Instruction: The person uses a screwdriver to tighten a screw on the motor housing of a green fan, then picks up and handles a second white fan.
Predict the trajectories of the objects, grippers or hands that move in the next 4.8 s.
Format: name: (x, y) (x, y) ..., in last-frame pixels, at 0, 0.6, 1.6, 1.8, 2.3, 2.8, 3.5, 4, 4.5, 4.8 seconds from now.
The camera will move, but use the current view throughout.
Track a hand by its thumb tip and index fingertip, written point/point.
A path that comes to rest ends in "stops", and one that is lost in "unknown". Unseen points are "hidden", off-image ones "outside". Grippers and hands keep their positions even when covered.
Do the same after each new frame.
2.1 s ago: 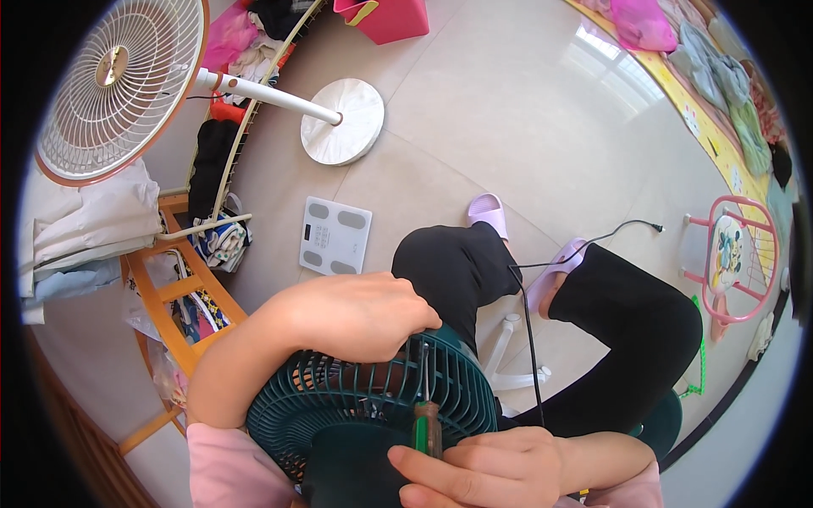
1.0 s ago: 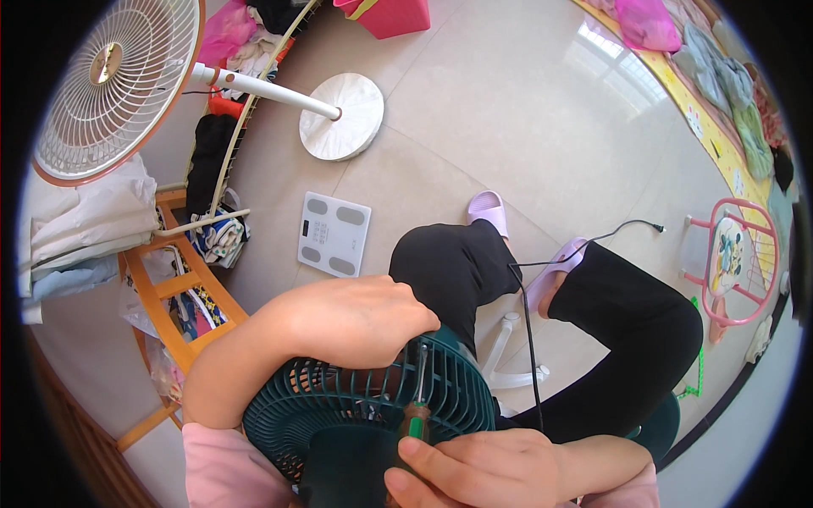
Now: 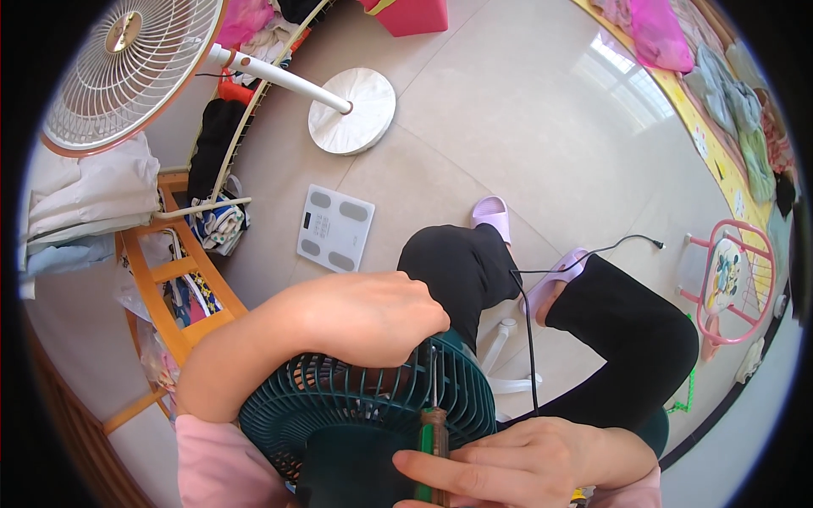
left hand: (399, 337)/(427, 325) (406, 336)/(425, 326) (398, 334)/(426, 324) (398, 334)/(426, 324) (400, 334)/(425, 325) (395, 335)/(412, 330) (395, 333)/(418, 328) (403, 333)/(427, 324) stops
right hand: (446, 488)/(411, 500) outside outside/(429, 492) (415, 480)/(422, 479) (430, 498)/(407, 491) (430, 506)/(396, 507) (428, 502)/(390, 498) outside/(404, 502) (437, 497)/(408, 483) (433, 493)/(414, 479)

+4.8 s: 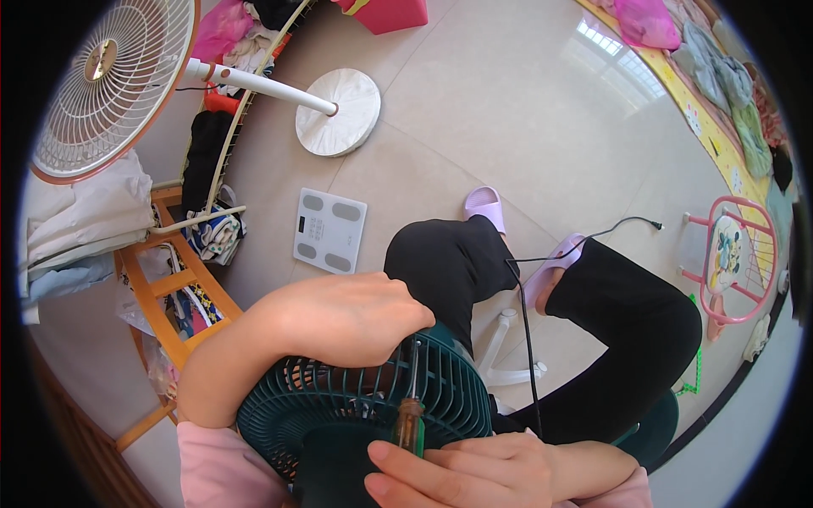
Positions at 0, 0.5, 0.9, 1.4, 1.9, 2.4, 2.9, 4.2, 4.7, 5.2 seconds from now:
left hand: (383, 331)/(414, 320) (386, 333)/(404, 327) (386, 333)/(415, 321) (389, 332)/(416, 321) (385, 335)/(407, 326) (385, 333)/(414, 321) (388, 335)/(401, 328) (387, 336)/(401, 329) (388, 335)/(397, 329) (380, 334)/(413, 321)
right hand: (418, 494)/(393, 481) (404, 498)/(394, 500) (402, 496)/(385, 488) (415, 501)/(376, 496) (397, 493)/(398, 495) (385, 503)/(390, 494) (404, 506)/(387, 493) (418, 503)/(386, 492) (431, 501)/(397, 480) (405, 484)/(405, 486)

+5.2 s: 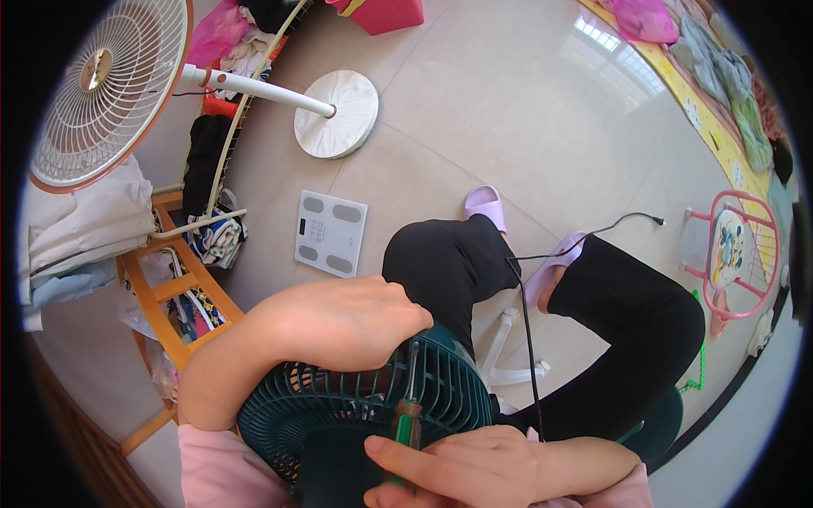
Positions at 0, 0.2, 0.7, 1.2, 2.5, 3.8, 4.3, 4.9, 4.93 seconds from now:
right hand: (400, 486)/(398, 489) (408, 502)/(375, 492) (389, 487)/(395, 481) (390, 495)/(386, 485) (425, 492)/(393, 489) unknown

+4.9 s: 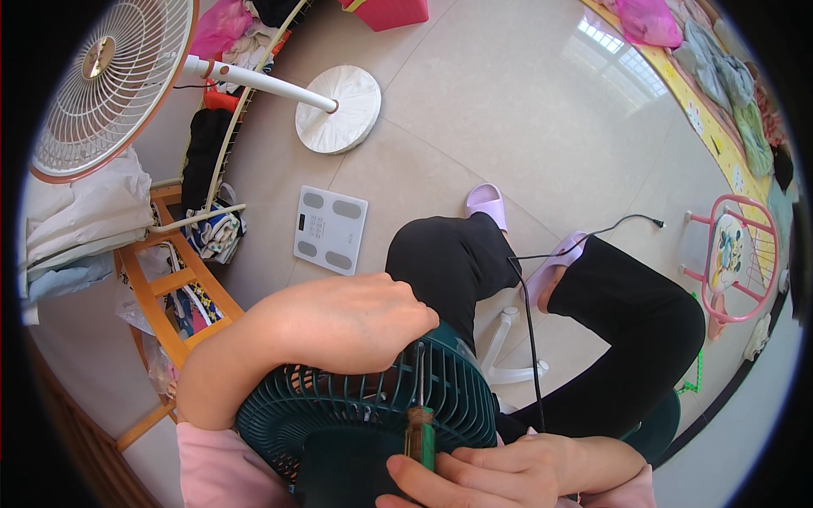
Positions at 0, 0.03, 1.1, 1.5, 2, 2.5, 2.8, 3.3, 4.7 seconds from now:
dark green pedestal fan: (367, 413) (367, 413) (366, 412) (366, 411) (363, 427) (356, 462) (349, 476) outside (688, 444)
green-handled screwdriver: (419, 422) (420, 422) (416, 417) (418, 416) (681, 421) (557, 467) (562, 462) (565, 463) hidden
left hand: (383, 335)/(416, 322) (383, 335)/(416, 322) (385, 334)/(419, 320) (386, 332)/(416, 320) (401, 325)/(414, 318) (369, 383)/(390, 357) (352, 403)/(362, 367) (322, 468)/(322, 424) unknown
right hand: (431, 503)/(400, 495) (430, 501)/(401, 496) (427, 503)/(394, 486) (411, 491)/(411, 494) (729, 466)/(726, 389) (523, 481)/(535, 469) (513, 472)/(523, 473) (514, 480)/(523, 479) (700, 372)/(715, 374)

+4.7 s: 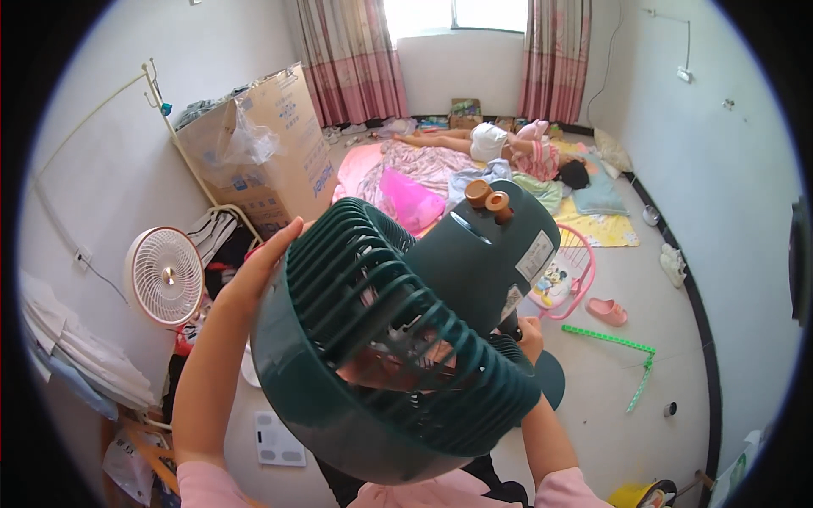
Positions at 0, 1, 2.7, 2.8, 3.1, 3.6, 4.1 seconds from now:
dark green pedestal fan: (400, 330) (658, 293) (651, 281) (650, 281) (648, 277) (653, 286) (666, 295)
green-handled screwdriver: hidden hidden (610, 413) (609, 413) (609, 418) (594, 414) (496, 397)
black power cord with plug: (405, 409) (405, 409) (405, 409) (405, 409) (405, 409) (405, 409) (450, 377)
left hand: (295, 217)/(320, 227) (603, 282)/(604, 194) (509, 253)/(545, 245) (510, 257)/(547, 251) (512, 253)/(552, 260) (504, 344)/(500, 319) (442, 377)/(445, 375)
right hand: (494, 333)/(510, 321) (623, 309)/(617, 302) (655, 379)/(644, 380) (653, 380)/(642, 381) (647, 382)/(635, 387) (641, 387)/(625, 385) (496, 356)/(485, 355)

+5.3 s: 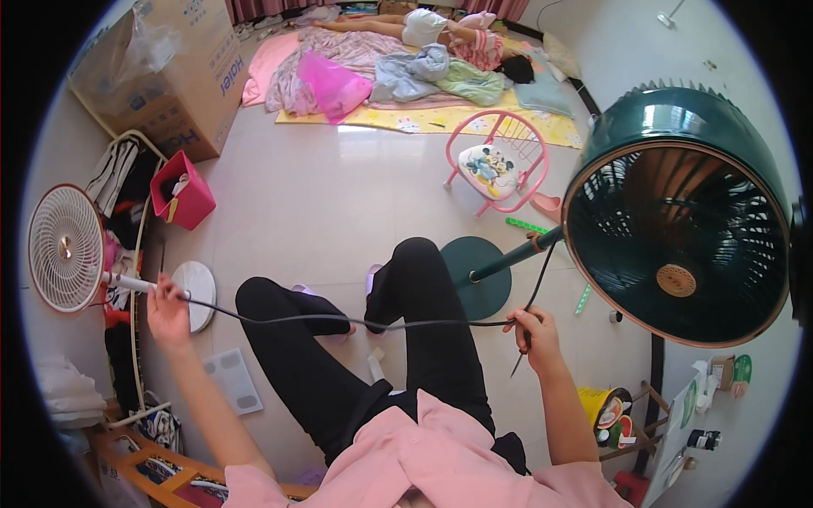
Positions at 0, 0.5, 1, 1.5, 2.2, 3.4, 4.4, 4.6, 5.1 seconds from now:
dark green pedestal fan: (676, 222) (676, 222) (670, 224) (664, 212) (701, 305) (704, 211) stops
green-handled screwdriver: (526, 345) (557, 306) hidden hidden hidden hidden hidden (526, 50) (473, 53)
black power cord with plug: (356, 321) (343, 375) (422, 350) (424, 381) (437, 219) hidden hidden hidden (652, 139)
left hand: (149, 287)/(161, 270) (197, 335)/(203, 316) (271, 320)/(284, 312) (277, 308)/(291, 301) (328, 280)/(334, 285) (500, 59)/(493, 64) (611, 22)/(615, 32) (630, 52)/(628, 55) (584, 188)/(581, 191)
right hand: (518, 310)/(510, 317) (559, 269)/(552, 273) (572, 228)/(574, 231) (573, 215)/(577, 219) (595, 241)/(592, 246) (455, 113)/(461, 115) (539, 14)/(539, 36) (527, 34)/(550, 60) (491, 45)/(494, 68)

